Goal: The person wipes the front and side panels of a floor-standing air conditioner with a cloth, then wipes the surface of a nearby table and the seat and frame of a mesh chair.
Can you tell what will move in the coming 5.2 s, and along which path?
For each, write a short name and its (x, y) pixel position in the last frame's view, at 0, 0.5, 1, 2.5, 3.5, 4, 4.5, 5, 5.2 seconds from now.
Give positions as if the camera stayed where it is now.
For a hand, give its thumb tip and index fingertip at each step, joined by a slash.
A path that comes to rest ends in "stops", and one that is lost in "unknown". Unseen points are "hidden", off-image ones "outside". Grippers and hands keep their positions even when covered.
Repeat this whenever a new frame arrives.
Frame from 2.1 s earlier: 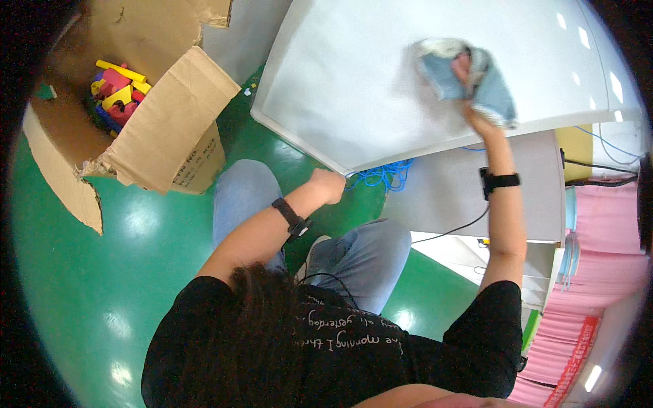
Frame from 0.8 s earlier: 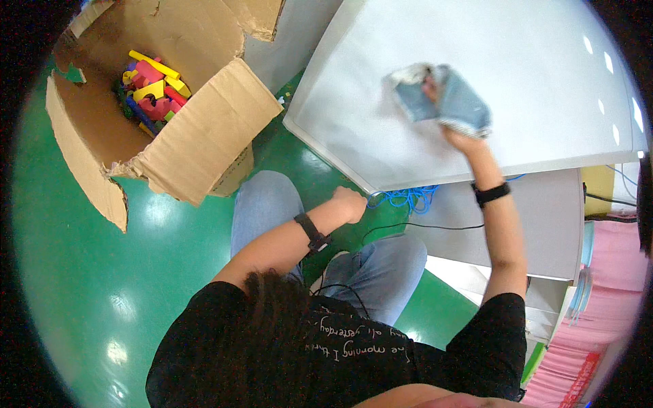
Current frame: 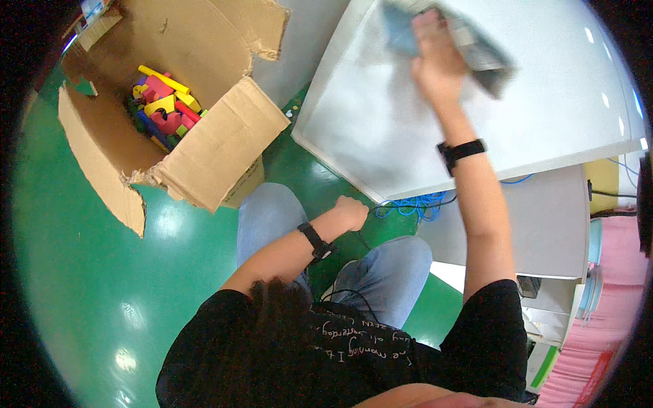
blue-grey cleaning cloth: (454, 43) (385, 77) outside outside (521, 14) (359, 76) (349, 132) (445, 129) (542, 140)
left hand: (356, 221)/(358, 215) (362, 224)/(364, 217) (363, 229)/(365, 223) (361, 226)/(364, 221) (360, 230)/(362, 224) (364, 235)/(363, 231) (365, 237)/(366, 230) (368, 231)/(367, 225) (362, 235)/(361, 231)
right hand: (419, 54)/(415, 22) (382, 86)/(370, 77) outside (381, 4)/outside outside (354, 80)/(347, 58) (342, 127)/(344, 121) (443, 134)/(433, 114) (519, 139)/(529, 119)

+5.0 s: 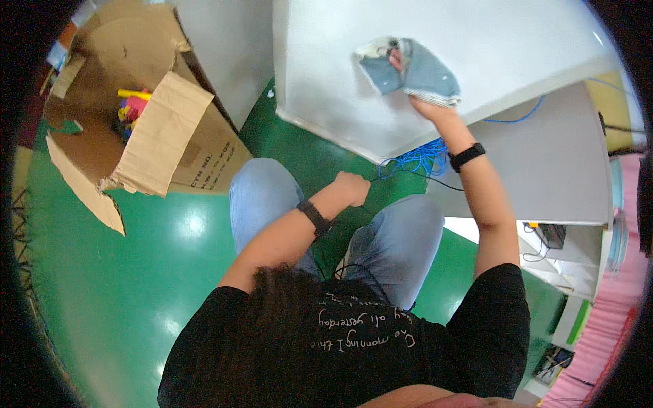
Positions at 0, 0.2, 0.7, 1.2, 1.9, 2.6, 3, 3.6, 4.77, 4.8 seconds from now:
blue-grey cleaning cloth: (410, 69) (522, 54) (500, 113) (513, 223) (614, 263) (603, 273) (603, 257) (601, 233) outside (299, 403)
left hand: (358, 196)/(358, 191) (355, 202)/(355, 198) (345, 201)/(345, 190) (368, 207)/(363, 206) (327, 256)/(324, 255) (331, 247)/(329, 248) (357, 234)/(357, 235) (378, 192)/(376, 196) (438, 194)/(429, 201) (437, 193)/(427, 199)
right hand: (410, 76)/(391, 57) (495, 59)/(497, 31) (492, 118)/(475, 112) (522, 242)/(515, 226) (613, 235)/(606, 237) (618, 238)/(614, 230) (615, 234)/(609, 231) (602, 246)/(599, 244) outside outside

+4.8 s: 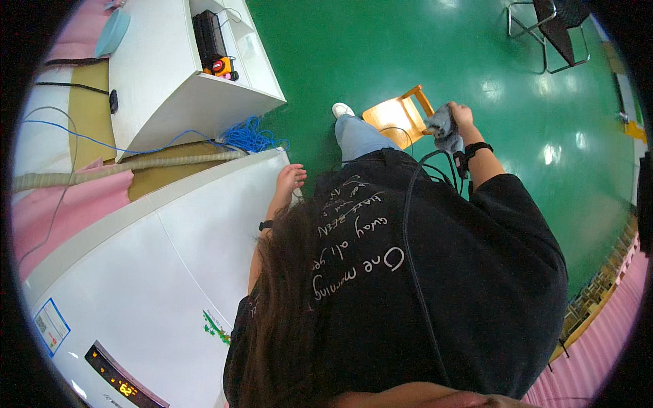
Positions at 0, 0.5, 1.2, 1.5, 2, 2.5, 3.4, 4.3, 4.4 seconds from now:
blue-grey cleaning cloth: (443, 126) (425, 130) (423, 124) (425, 121) (409, 87) (400, 50) (402, 47) (168, 26) (176, 51)
small wooden chair: (399, 119) (398, 117) (394, 115) (395, 110) (378, 85) (370, 54) (379, 57) (275, 20) hidden
left hand: (296, 167)/(301, 165) (302, 204)/(304, 205) (309, 180)/(312, 179) (306, 157)/(307, 156) (293, 127)/(296, 127) (269, 117)/(273, 119) (280, 79)/(283, 79) (218, 80)/(219, 76) (217, 88)/(219, 85)
right hand: (447, 105)/(455, 108) (428, 114)/(440, 105) (425, 107)/(430, 110) (423, 105)/(429, 107) (400, 74)/(407, 74) (392, 30)/(403, 37) (402, 34)/(415, 37) (179, 29)/(181, 25) (186, 61)/(174, 59)

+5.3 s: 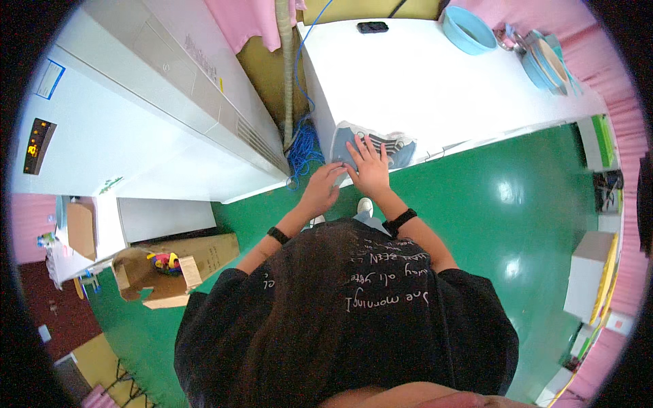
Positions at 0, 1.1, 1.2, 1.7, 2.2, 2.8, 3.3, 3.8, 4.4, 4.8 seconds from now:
blue-grey cleaning cloth: (375, 147) (457, 93) (456, 93) (425, 110) (286, 125) (113, 58) (108, 88) (153, 117) (154, 130) (58, 96)
left hand: (335, 186)/(343, 171) (365, 170)/(379, 147) (365, 170)/(378, 148) (301, 211)/(302, 203) (250, 265)/(249, 259) (253, 292)/(252, 288) (209, 273)/(208, 270) (256, 286)/(254, 281) (249, 297)/(246, 294) (255, 299)/(252, 295)
right hand: (349, 165)/(350, 144) (437, 88)/(446, 76) (438, 88)/(446, 77) (410, 114)/(408, 100) (287, 100)/(282, 100) (95, 74)/(106, 30) (89, 109)/(86, 64) (148, 134)/(130, 121) (146, 145)/(128, 134) unknown

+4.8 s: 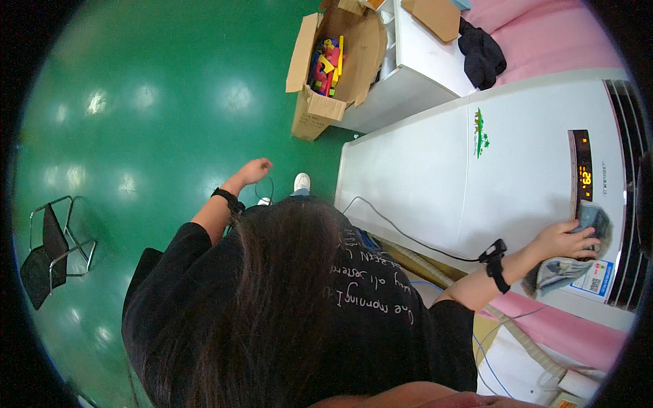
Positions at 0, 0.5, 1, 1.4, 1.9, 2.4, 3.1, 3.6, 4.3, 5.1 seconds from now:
blue-grey cleaning cloth: (573, 250) (524, 187) (526, 160) (597, 200) (477, 147) (475, 146) (594, 126) (479, 112) (611, 107) (620, 116)
left hand: (266, 170)/(270, 166) (267, 165)/(270, 162) (257, 165)/(261, 161) (256, 165)/(259, 162) (250, 171)/(253, 168) (298, 108)/(300, 107) (282, 108)/(286, 108) (287, 107)/(291, 107) (280, 117)/(283, 116) (280, 118)/(283, 118)
right hand: (578, 219)/(592, 226) (513, 163)/(531, 157) (514, 143)/(528, 135) (598, 165)/(611, 168) (473, 137)/(486, 128) (464, 133)/(473, 121) (584, 104)/(596, 101) (475, 102)/(484, 90) (600, 94)/(606, 84) (610, 95)/(617, 92)

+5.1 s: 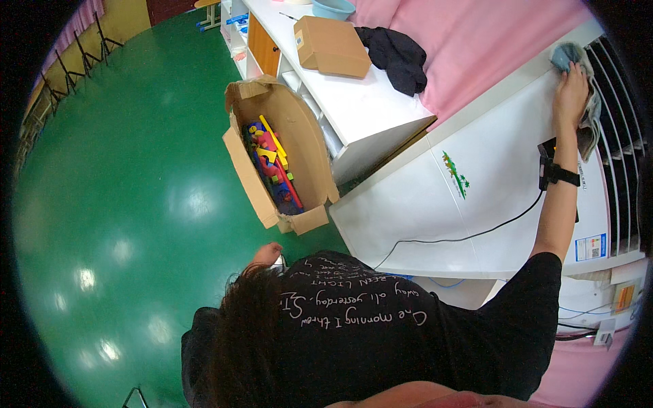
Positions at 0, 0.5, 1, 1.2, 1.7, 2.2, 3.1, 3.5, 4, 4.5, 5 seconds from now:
blue-grey cleaning cloth: (582, 90) (584, 95) (600, 139) (607, 163) (614, 219) (614, 252) (596, 159) (611, 228) (623, 252) (628, 225) (622, 189)
left hand: (279, 252)/(280, 247) (279, 254)/(280, 250) (272, 249)/(273, 246) (270, 249)/(272, 246) (267, 244)/(269, 240) (268, 243)/(270, 241) (271, 250)/(274, 247) (274, 249)/(275, 245) (281, 250)/(284, 248) (273, 256)/(276, 254) (271, 257)/(273, 254)
right hand: (566, 71)/(572, 61) (569, 69)/(573, 69) (590, 111)/(594, 110) (599, 137)/(605, 135) (611, 199)/(618, 196) (616, 235)/(617, 237) (585, 129)/(595, 127) (612, 212)/(617, 215) (629, 235)/(628, 240) (633, 203)/(630, 213) (625, 153)/(624, 165)

